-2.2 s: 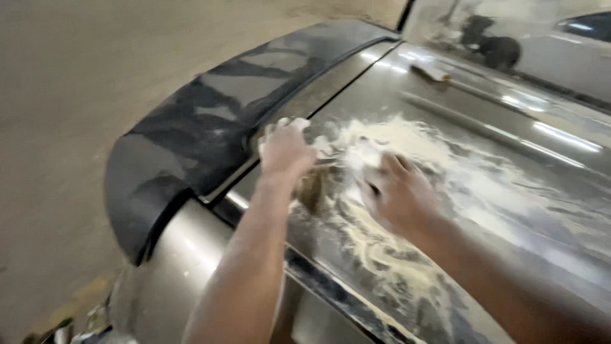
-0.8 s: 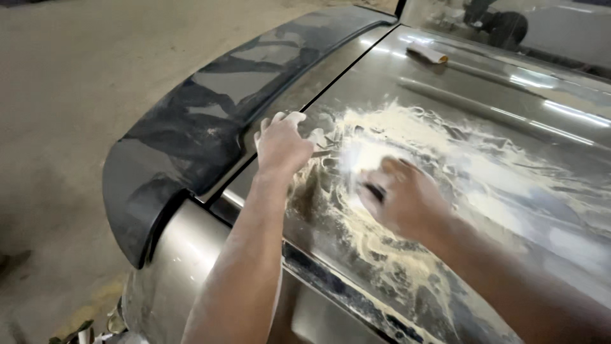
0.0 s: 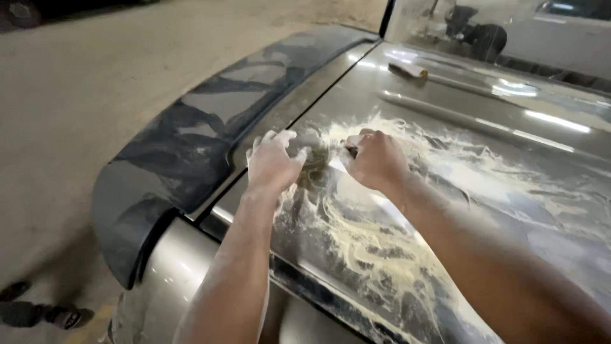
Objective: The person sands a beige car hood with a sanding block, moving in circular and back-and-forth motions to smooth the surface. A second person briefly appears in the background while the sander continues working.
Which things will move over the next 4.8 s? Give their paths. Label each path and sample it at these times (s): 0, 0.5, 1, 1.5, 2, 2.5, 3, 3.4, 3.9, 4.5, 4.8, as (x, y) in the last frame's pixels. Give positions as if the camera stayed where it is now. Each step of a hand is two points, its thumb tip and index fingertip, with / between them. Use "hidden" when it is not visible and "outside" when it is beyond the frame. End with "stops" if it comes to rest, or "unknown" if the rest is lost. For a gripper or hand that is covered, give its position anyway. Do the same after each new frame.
black sanding block wrapped in white sandpaper: (350, 154) (367, 195) (354, 158) (351, 169) (353, 192) (355, 156) (361, 186) (351, 154) (356, 155) (370, 202) (354, 162)
left hand: (311, 153)/(295, 132) (349, 222)/(358, 178) (328, 165)/(347, 144) (323, 177)/(341, 157) (326, 190)/(349, 169) (329, 166)/(342, 144) (340, 156)/(341, 126) (323, 141)/(320, 118) (334, 142)/(327, 126) (342, 141)/(335, 128) (342, 142)/(333, 129)
right hand: (341, 153)/(347, 149) (359, 210)/(367, 183) (363, 173)/(374, 155) (358, 192)/(374, 169) (366, 211)/(377, 188) (362, 176)/(372, 146) (366, 209)/(365, 171) (352, 167)/(357, 137) (357, 173)/(364, 144) (376, 224)/(367, 199) (362, 190)/(375, 190)

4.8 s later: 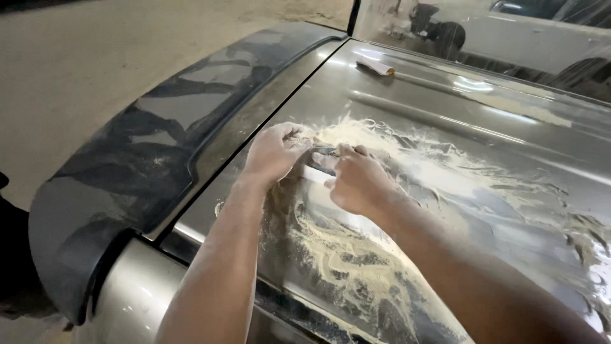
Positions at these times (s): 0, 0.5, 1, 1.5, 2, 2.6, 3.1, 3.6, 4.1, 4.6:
black sanding block wrapped in white sandpaper: (325, 163) (323, 167) (326, 189) (337, 147) (317, 131) (274, 105) (350, 164) (336, 170) (333, 189) (338, 180)
left hand: (310, 144)/(302, 131) (309, 144)/(302, 132) (314, 142)/(306, 132) (336, 163)/(328, 114) (320, 133)/(300, 105) (269, 96)/(255, 98) (345, 159)/(338, 146) (329, 186)/(336, 159) (333, 174)/(330, 161) (328, 174)/(328, 156)
right hand: (334, 191)/(347, 190) (338, 205)/(332, 206) (332, 205)/(313, 174) (346, 167)/(334, 130) (368, 198)/(372, 177) (297, 234)/(303, 172) (381, 203)/(384, 188) (328, 188)/(348, 149) (329, 208)/(338, 166) (326, 200)/(345, 154)

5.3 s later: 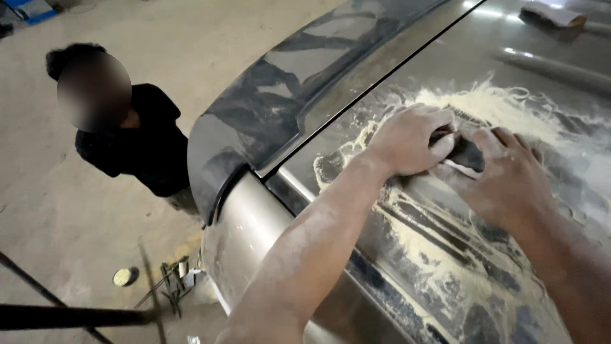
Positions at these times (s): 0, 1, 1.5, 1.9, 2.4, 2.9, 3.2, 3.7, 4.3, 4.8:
black sanding block wrapped in white sandpaper: (460, 153) (460, 154) (455, 157) (462, 170) (470, 167) (463, 155) (456, 158) (461, 190) (452, 198) (465, 191)
left hand: (451, 140)/(450, 128) (441, 134)/(438, 129) (448, 135)/(440, 129) (463, 151)/(454, 137) (466, 164)/(458, 149) (460, 159)/(458, 134) (450, 141)/(449, 132) (454, 167)/(449, 158) (445, 168)/(442, 160) (456, 166)/(454, 154)
right hand: (436, 171)/(472, 133) (438, 175)/(477, 146) (449, 167)/(477, 145) (435, 197)/(472, 137) (449, 190)/(486, 160) (441, 180)/(493, 127) (437, 177)/(466, 144) (449, 224)/(466, 185) (443, 211)/(472, 199) (448, 202)/(474, 171)

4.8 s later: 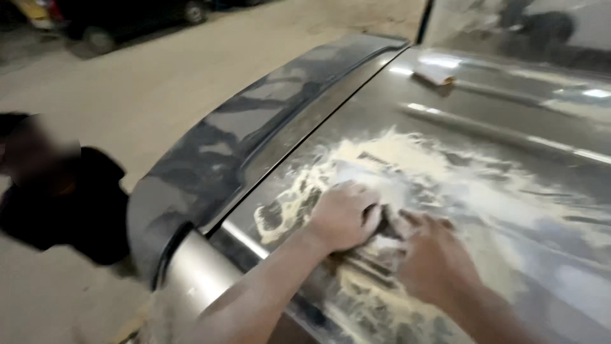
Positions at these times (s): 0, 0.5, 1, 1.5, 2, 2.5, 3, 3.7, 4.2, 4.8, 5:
black sanding block wrapped in white sandpaper: (384, 226) (381, 207) (383, 197) (392, 187) (390, 181) (390, 187) (396, 183) (393, 202) (399, 192) (403, 181) (409, 166)
left hand: (375, 205)/(374, 194) (372, 196)/(370, 187) (374, 186)/(373, 180) (385, 174)/(384, 168) (387, 165)/(379, 164) (384, 169)/(377, 170) (388, 166)/(381, 168) (385, 179)/(382, 185) (370, 180)/(378, 176) (376, 154)/(384, 147) (389, 177)/(402, 131)
right hand: (370, 237)/(383, 209) (388, 226)/(400, 200) (383, 226)/(405, 205) (398, 213)/(411, 189) (405, 211)/(418, 196) (400, 213)/(406, 185) (418, 210)/(410, 179) (374, 221)/(406, 177) (388, 207)/(404, 170) (415, 195)/(439, 151) (414, 200)/(436, 146)

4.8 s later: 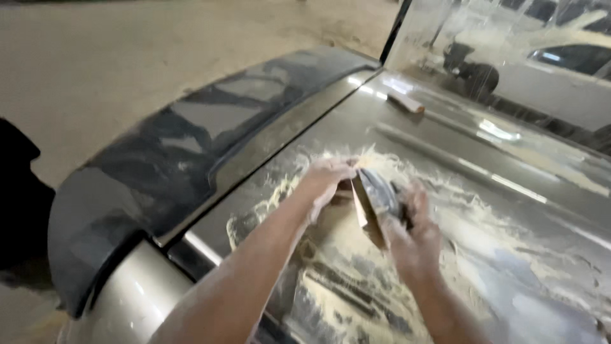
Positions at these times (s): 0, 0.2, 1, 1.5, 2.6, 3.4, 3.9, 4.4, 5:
black sanding block wrapped in white sandpaper: (376, 203) (385, 190) (375, 203) (370, 206) (351, 215) (366, 233) (363, 233) (363, 221) (366, 216)
left hand: (353, 173)/(359, 166) (369, 198)/(384, 155) (364, 206)/(377, 165) (367, 197)/(370, 161) (336, 221)/(352, 201) (333, 177)/(333, 167) (335, 178)/(336, 166) (335, 236)/(361, 190) (339, 219)/(364, 197)
right hand: (388, 218)/(412, 178) (385, 222)/(410, 172) (369, 221)/(390, 182) (383, 214)/(378, 199) (343, 219)/(356, 203) (353, 221)/(362, 219) (352, 226)/(358, 228) (357, 225)/(362, 206) (373, 245)/(376, 199)

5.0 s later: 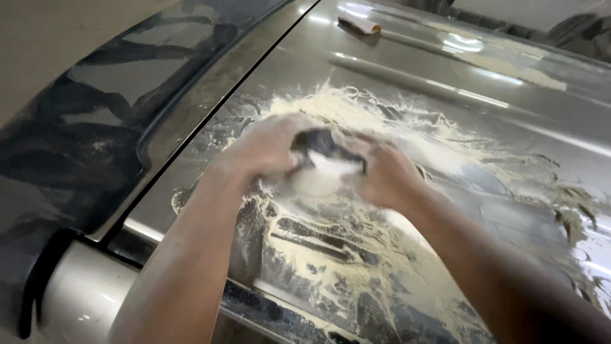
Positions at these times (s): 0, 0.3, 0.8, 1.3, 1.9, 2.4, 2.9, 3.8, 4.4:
black sanding block wrapped in white sandpaper: (327, 155) (319, 169) (319, 167) (319, 158) (311, 137) (314, 145) (315, 161) (311, 141) (307, 120)
left hand: (298, 164)/(321, 135) (277, 174)/(298, 159) (282, 168)/(302, 144) (277, 166)/(289, 147) (284, 147)/(301, 124) (279, 156)/(290, 141) (277, 165)/(289, 149) (278, 151)/(292, 130) (273, 120)/(301, 98)
right hand: (339, 184)/(336, 135) (343, 202)/(339, 159) (349, 191)/(329, 142) (335, 185)/(327, 141) (332, 166)/(324, 118) (340, 177)/(343, 148) (335, 190)/(329, 144) (325, 166)/(316, 126) (325, 147)/(319, 116)

